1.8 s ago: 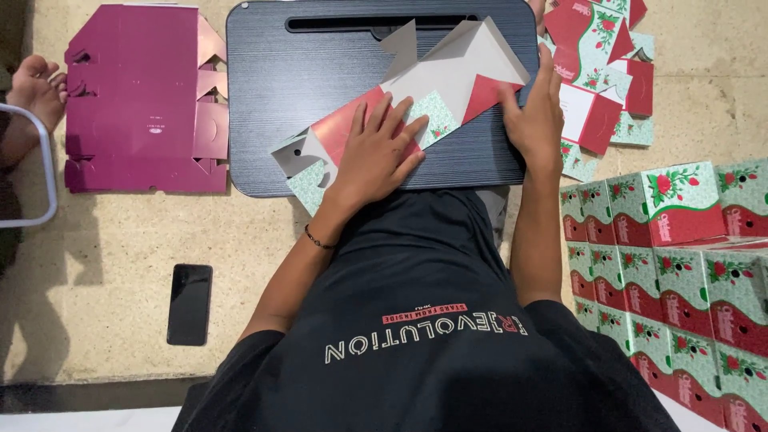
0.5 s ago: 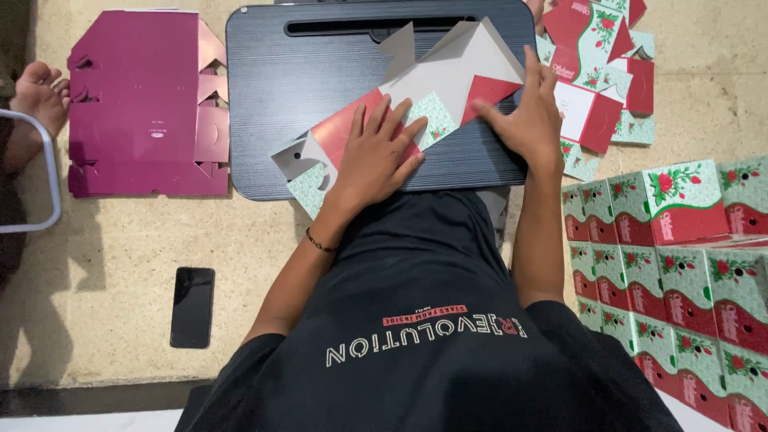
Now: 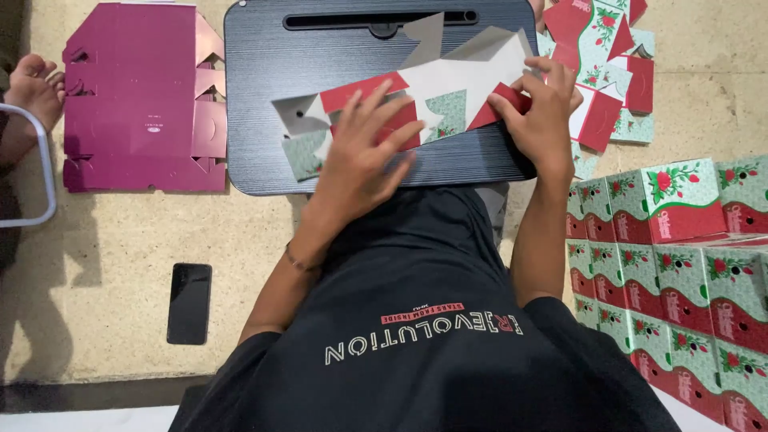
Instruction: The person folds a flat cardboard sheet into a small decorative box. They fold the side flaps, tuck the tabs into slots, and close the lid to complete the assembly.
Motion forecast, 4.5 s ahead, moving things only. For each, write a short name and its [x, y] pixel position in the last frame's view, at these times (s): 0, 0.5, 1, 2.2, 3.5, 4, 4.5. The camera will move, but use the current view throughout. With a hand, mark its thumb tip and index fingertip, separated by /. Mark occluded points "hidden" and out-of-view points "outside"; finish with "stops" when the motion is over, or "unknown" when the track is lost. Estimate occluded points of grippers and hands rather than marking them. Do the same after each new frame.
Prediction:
red and green floral cardboard box: [408, 101] [404, 108] [412, 110] [413, 110] [391, 71] [403, 75] [391, 72]
left hand: [416, 153]/[423, 123] [295, 146]/[285, 151] [339, 125]/[336, 128] [369, 140]/[367, 141] [383, 146]/[383, 132] [319, 110]/[368, 88] [342, 92]/[360, 78]
right hand: [491, 96]/[510, 100] [392, 133]/[389, 104] [374, 129]/[374, 128] [398, 139]/[402, 101] [394, 105]/[419, 101] [434, 73]/[443, 57] [388, 106]/[390, 100]

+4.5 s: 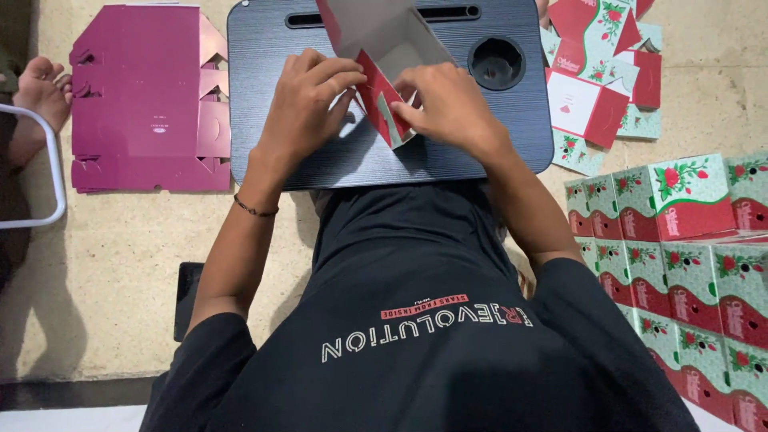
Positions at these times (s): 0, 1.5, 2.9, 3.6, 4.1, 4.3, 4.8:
red and green floral cardboard box: [394, 70] [386, 71] [392, 63] [396, 58] [397, 60] [396, 65] [382, 87]
left hand: [345, 91]/[362, 77] [353, 85]/[358, 85] [364, 116]/[382, 107] [389, 103]/[387, 101] [376, 119]/[400, 78] [358, 113]/[371, 90] [306, 82]/[312, 69]
right hand: [391, 104]/[394, 99] [399, 93]/[399, 105] [375, 119]/[388, 108] [405, 94]/[394, 88] [386, 125]/[388, 70] [368, 166]/[358, 122] [470, 72]/[488, 63]

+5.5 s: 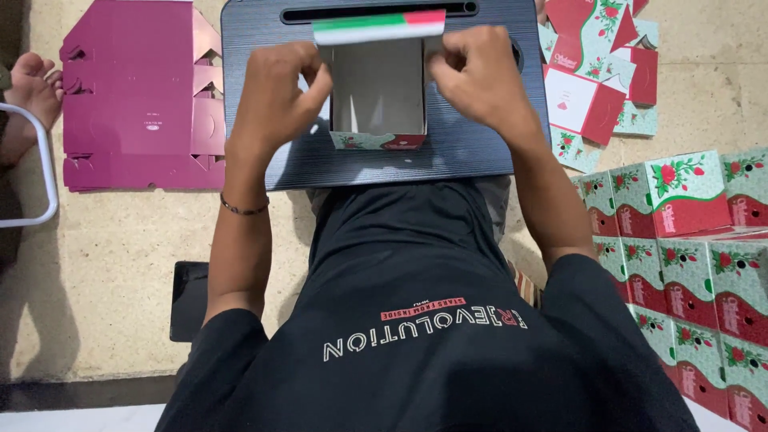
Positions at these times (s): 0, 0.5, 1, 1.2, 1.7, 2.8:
left hand: [321, 69]/[312, 90] [313, 93]/[304, 107] [302, 102]/[297, 91] [309, 95]/[307, 78] [330, 113]/[335, 111] [340, 118]/[340, 115]
right hand: [442, 63]/[467, 75] [416, 81]/[446, 101] [446, 104]/[448, 92] [426, 101]/[430, 77] [423, 103]/[426, 92] [427, 110]/[429, 109]

